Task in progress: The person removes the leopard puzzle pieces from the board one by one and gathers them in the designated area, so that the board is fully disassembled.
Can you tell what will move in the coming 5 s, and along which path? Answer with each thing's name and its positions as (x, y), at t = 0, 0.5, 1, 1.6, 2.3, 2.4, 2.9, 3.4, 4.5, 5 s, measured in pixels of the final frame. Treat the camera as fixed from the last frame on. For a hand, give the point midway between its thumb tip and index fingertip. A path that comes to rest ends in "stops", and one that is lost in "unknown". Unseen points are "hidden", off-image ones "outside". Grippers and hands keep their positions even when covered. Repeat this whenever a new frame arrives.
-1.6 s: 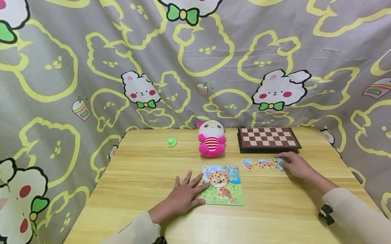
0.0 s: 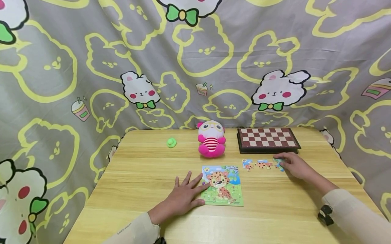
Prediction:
right hand: (279, 161) (279, 161) (279, 161) (272, 165) (255, 172) (252, 173) (239, 177) (224, 182) (212, 185) (213, 186)

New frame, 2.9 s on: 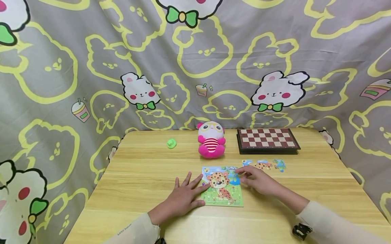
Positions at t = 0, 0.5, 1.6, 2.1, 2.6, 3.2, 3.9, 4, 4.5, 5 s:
puzzle piece with purple flower and leopard cheek: (210, 184) (210, 184) (210, 184) (210, 184) (210, 183) (210, 182) (212, 182) (213, 182) (224, 180) (237, 179)
right hand: (239, 177) (224, 183) (212, 186) (213, 187) (213, 185) (212, 183) (216, 182) (217, 182) (228, 179) (241, 178)

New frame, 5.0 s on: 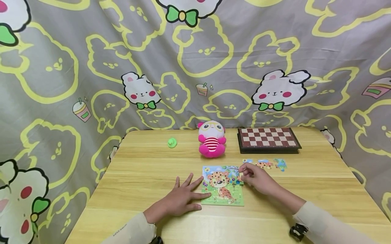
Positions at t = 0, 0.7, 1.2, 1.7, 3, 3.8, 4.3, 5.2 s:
puzzle piece with purple flower and leopard cheek: (238, 178) (249, 178) (250, 178) (250, 179) stops
right hand: (241, 177) (253, 176) (254, 178) (253, 180) (251, 178) (236, 181) (227, 185) (222, 185)

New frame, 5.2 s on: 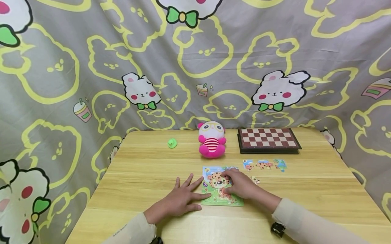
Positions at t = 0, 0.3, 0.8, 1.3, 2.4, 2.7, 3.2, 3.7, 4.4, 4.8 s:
puzzle piece with leopard nose: (222, 184) (222, 184) (221, 184) (223, 183) (228, 182) (236, 181) (249, 181) (263, 181) (269, 180) (269, 181)
right hand: (222, 185) (222, 186) (223, 185) (223, 183) (230, 178) (237, 177) (249, 176) (263, 176) (271, 177) (269, 177)

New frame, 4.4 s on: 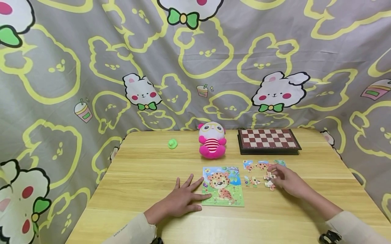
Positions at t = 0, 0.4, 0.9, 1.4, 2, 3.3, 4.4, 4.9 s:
right hand: (271, 177) (270, 178) (269, 179) (269, 179) (269, 178) (244, 181) (233, 188) (232, 189)

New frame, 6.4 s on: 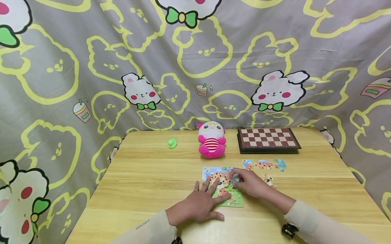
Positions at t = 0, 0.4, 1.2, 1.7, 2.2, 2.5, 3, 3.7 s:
green and blue edge puzzle piece: (234, 182) (240, 181) (262, 181) (278, 180) stops
right hand: (232, 183) (239, 181) (260, 179) (276, 178) (284, 179) stops

